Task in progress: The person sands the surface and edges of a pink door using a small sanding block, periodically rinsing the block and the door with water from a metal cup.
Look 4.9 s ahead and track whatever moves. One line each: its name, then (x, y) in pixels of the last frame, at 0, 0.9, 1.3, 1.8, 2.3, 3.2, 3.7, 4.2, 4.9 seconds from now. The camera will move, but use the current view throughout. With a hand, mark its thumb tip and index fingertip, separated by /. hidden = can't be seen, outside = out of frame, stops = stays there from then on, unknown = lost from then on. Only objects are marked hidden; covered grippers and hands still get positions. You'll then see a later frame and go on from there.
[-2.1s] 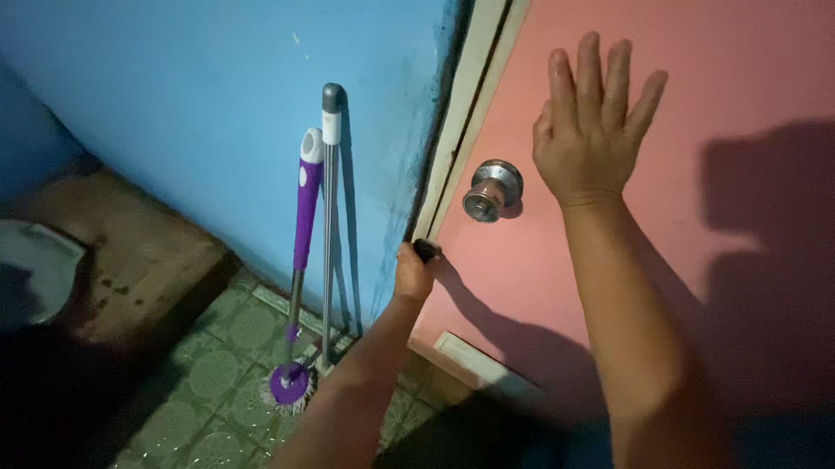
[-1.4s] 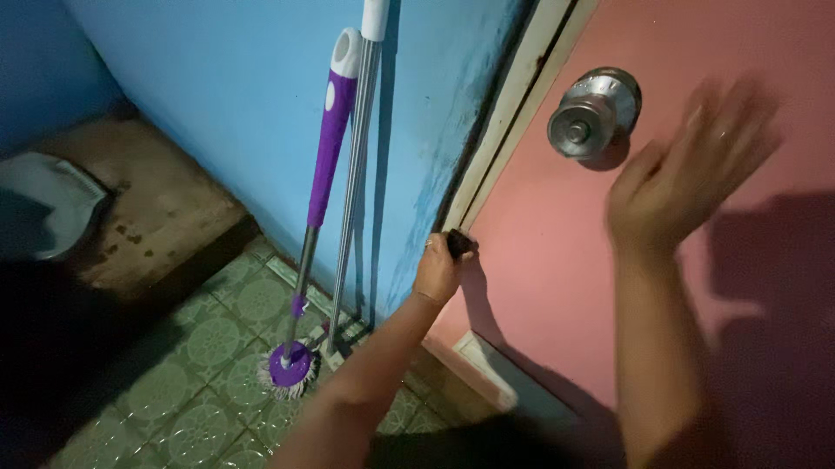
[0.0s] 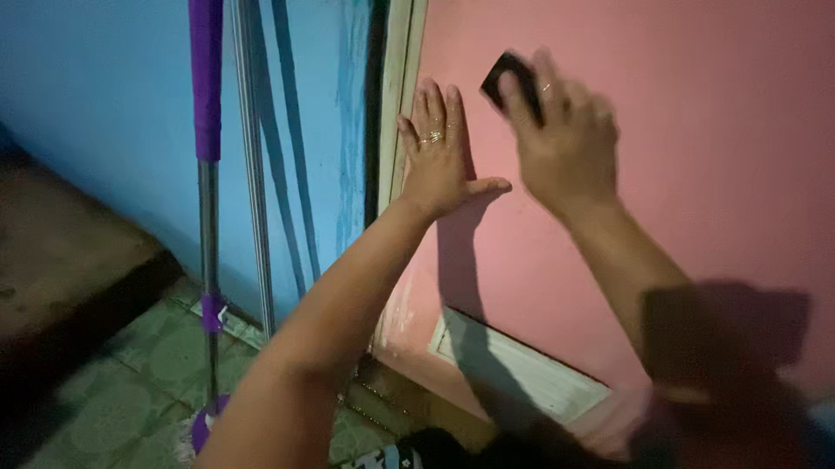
small black sanding block: (513, 87) outside outside outside outside outside (435, 76) (385, 128) (390, 165)
left hand: (510, 187)/(449, 86) (559, 148)/(504, 27) (559, 150)/(506, 32) (580, 153)/(496, 32) (587, 154)/(497, 31) (571, 164)/(498, 46) (481, 221)/(433, 140) (442, 242)/(407, 170) (409, 249)/(414, 192)
right hand: (530, 116)/(516, 78) (758, 13)/outside (826, 76)/outside outside outside outside/(663, 1) (436, 92)/(432, 64) (388, 147)/(387, 126) (398, 171)/(387, 146)

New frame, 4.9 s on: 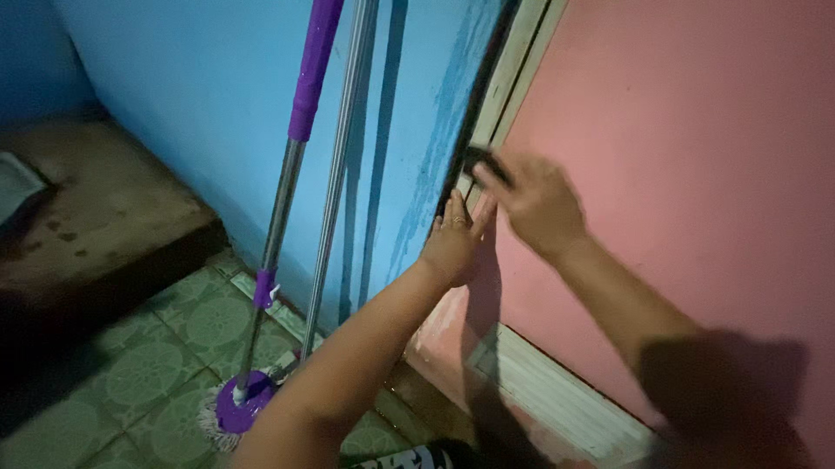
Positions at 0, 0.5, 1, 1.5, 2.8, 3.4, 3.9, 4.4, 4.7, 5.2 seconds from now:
small black sanding block: (487, 167) (497, 183) outside outside outside (571, 185) (486, 129) (491, 164) (590, 1) (706, 100)
left hand: (473, 256)/(488, 199) (481, 189)/(477, 150) (716, 151)/(729, 72) outside (718, 183)/(746, 107) (518, 217)/(518, 160) (461, 174)/(452, 130) (436, 175)/(425, 132) (502, 137)/(496, 69) (619, 11)/outside
right hand: (495, 175)/(487, 147) (501, 196)/(494, 177) (795, 90)/outside outside outside (567, 202)/(558, 172) (482, 148)/(487, 126) (489, 177)/(493, 166) (584, 54)/(577, 9) (684, 124)/(685, 95)

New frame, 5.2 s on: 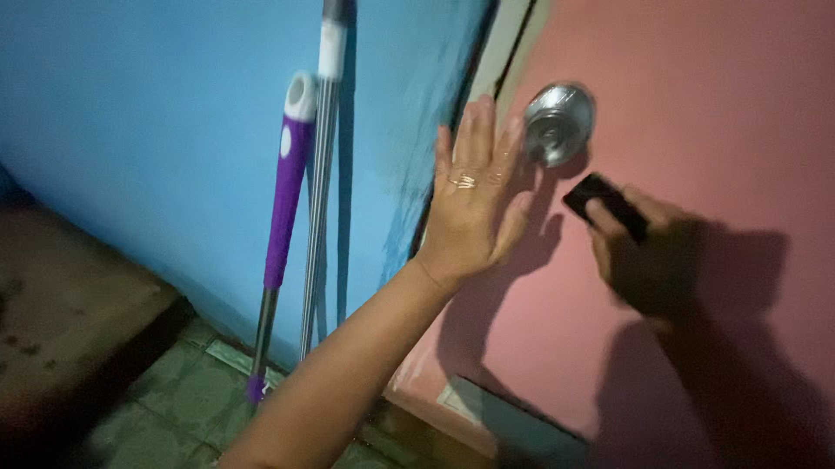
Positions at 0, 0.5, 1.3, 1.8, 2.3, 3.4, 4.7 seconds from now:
small black sanding block: (605, 208) outside outside outside hidden hidden outside
left hand: (525, 195)/(508, 121) (607, 95)/outside outside unknown
right hand: (592, 229)/(589, 203) (746, 57)/(786, 15) outside outside unknown

